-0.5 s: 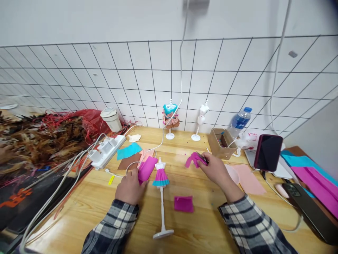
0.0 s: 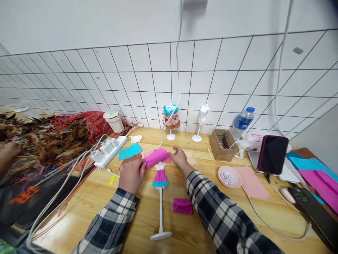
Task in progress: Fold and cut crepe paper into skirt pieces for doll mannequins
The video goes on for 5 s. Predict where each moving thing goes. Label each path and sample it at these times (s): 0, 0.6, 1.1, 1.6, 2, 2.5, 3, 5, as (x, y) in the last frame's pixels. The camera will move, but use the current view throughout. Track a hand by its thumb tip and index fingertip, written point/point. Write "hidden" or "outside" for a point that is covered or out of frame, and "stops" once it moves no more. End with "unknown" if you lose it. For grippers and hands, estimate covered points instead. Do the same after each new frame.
white mini mannequin with magenta and turquoise skirt: (161, 183) (162, 182) (170, 165) (192, 144) (193, 144) (196, 144) stops
small magenta crepe paper rectangle: (183, 206) (184, 204) (192, 211) (191, 211) (191, 211) (193, 211) (191, 199) (195, 148)
black thread snips: (202, 180) (201, 207) (208, 218) (213, 193) (218, 197) (225, 201) stops
left hand: (145, 164)/(145, 162) (169, 203)/(160, 214) (176, 190)/(173, 195) (194, 156)/(191, 159) (194, 156)/(191, 158) (174, 159)/(175, 161) (199, 209)/(196, 194) (197, 157)/(193, 152)
right hand: (168, 153)/(172, 149) (198, 210)/(193, 203) (207, 220)/(205, 216) (216, 196)/(212, 189) (210, 199)/(208, 190) (196, 207)/(198, 201) (192, 199)/(199, 198) (199, 146)/(211, 147)

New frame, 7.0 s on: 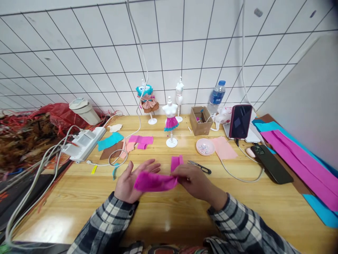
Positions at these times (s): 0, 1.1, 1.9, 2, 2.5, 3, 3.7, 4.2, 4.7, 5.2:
large folded magenta crepe paper sheet: (155, 182) (169, 178) (154, 154) (153, 155) (166, 160) (161, 153) (163, 154) (162, 154) (165, 156) (165, 157)
black thread snips: (201, 167) hidden (178, 163) (174, 166) (182, 162) (178, 173) (176, 175) (175, 174) (174, 171) (172, 172)
left hand: (134, 163)/(153, 162) (157, 179)/(162, 174) (149, 162)/(156, 147) (148, 163)/(156, 148) (165, 162)/(171, 157) (160, 161)/(161, 153) (164, 164)/(165, 159) (164, 164)/(164, 154) (165, 166)/(167, 157) (166, 165)/(167, 162)
right hand: (176, 177)/(171, 180) (195, 156)/(188, 154) (178, 170)/(180, 169) (171, 168)/(173, 168) (174, 162)/(175, 161) (178, 161)/(174, 173) (175, 164)/(173, 178) (176, 166)/(173, 178) stops

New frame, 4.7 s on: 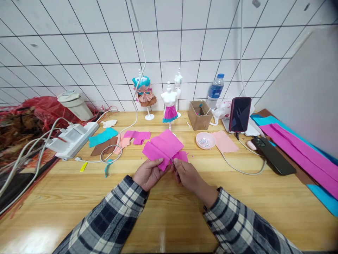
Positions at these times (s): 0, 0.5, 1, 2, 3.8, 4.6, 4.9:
small magenta crepe paper rectangle: (181, 157) (181, 157) (181, 157) (168, 165) (173, 176) (175, 172) (174, 144)
large folded magenta crepe paper sheet: (163, 148) (164, 150) (131, 158) (134, 147) stops
black thread snips: (173, 164) (172, 165) (194, 155) (201, 158) stops
turquoise crepe paper sheet: (100, 138) (100, 138) (100, 138) (100, 137) (74, 124) (156, 181) (156, 180)
left hand: (164, 160)/(166, 151) (165, 158)/(166, 155) (124, 151)/(125, 144) (102, 146)/(100, 143) (84, 124)/(76, 124) (158, 172)/(161, 169) (162, 170)/(159, 169)
right hand: (175, 159)/(172, 172) (173, 160)/(170, 173) (189, 160)/(190, 159) (179, 172)/(166, 172) (179, 190)/(172, 179) (191, 179)/(184, 177) (178, 197)/(174, 176)

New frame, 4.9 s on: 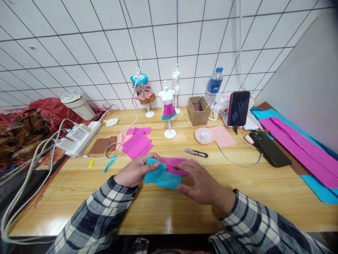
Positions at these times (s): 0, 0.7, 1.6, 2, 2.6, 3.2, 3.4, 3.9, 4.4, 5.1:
turquoise crepe paper sheet: (156, 174) (153, 160) (149, 171) (144, 171) (143, 173) (144, 166) (147, 166) (169, 151) (172, 159) (170, 159)
small turquoise crepe paper piece: (172, 181) (182, 171) (179, 172) (173, 170) (173, 170) (175, 168) (177, 167) (189, 171) stops
left hand: (162, 165)/(159, 164) (160, 157)/(156, 151) (154, 169)/(152, 164) (148, 169)/(149, 165) (146, 173)/(145, 168) (144, 167)/(145, 157) (145, 172)/(151, 157) (162, 145)/(162, 144) (161, 157)/(162, 146) (164, 158)/(164, 153)
right hand: (177, 188)/(173, 170) (181, 164)/(178, 150) (174, 163)/(174, 159) (170, 162)/(169, 154) (171, 166)/(169, 157) (178, 161)/(174, 152) (179, 160)/(176, 151) (179, 151)/(179, 150) (184, 156)/(184, 157) (182, 155)/(182, 153)

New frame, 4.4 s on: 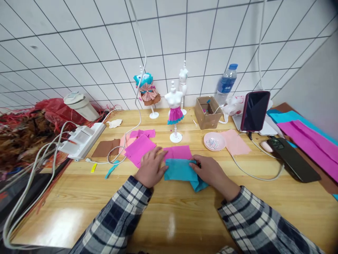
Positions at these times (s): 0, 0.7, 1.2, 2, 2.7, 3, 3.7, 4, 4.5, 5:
turquoise crepe paper sheet: (180, 170) (178, 170) (178, 171) (177, 171) (186, 174) (185, 174) (178, 216) (172, 219) (164, 234) (159, 180)
small turquoise crepe paper piece: (200, 185) (200, 185) (200, 185) (200, 185) (198, 174) (198, 187) (198, 234) (202, 230) (187, 169) (157, 140)
left hand: (166, 165)/(167, 152) (169, 165)/(170, 159) (166, 165)/(167, 159) (164, 162)/(166, 161) (184, 199)/(188, 176) (177, 182)/(183, 178) (185, 228)/(179, 230) (184, 216)/(180, 222) (179, 216)/(181, 223) (161, 158)/(166, 160)
right hand: (191, 164)/(191, 165) (189, 163)/(189, 160) (188, 161)/(189, 161) (187, 162)/(185, 161) (189, 185)/(193, 169) (192, 183)/(188, 179) (183, 217)/(191, 222) (182, 210)/(188, 216) (174, 156)/(182, 163) (168, 151)/(162, 161)

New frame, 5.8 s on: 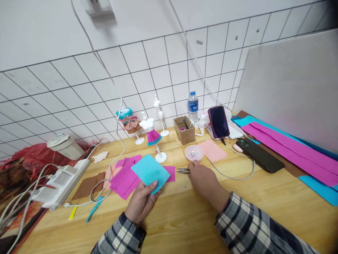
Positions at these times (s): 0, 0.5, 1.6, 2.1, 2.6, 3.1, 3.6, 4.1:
black thread snips: (184, 171) (176, 179) (166, 192) (169, 191) stops
turquoise crepe paper sheet: (151, 173) (143, 181) (150, 181) stops
left hand: (159, 182)/(158, 175) (151, 185)/(149, 176) (158, 189)/(157, 181) (159, 190)/(156, 187) (157, 188)/(157, 179) (159, 190)/(159, 184) stops
right hand: (192, 170)/(191, 170) (178, 185)/(177, 185) (165, 194)/(168, 205) (167, 192)/(170, 203) stops

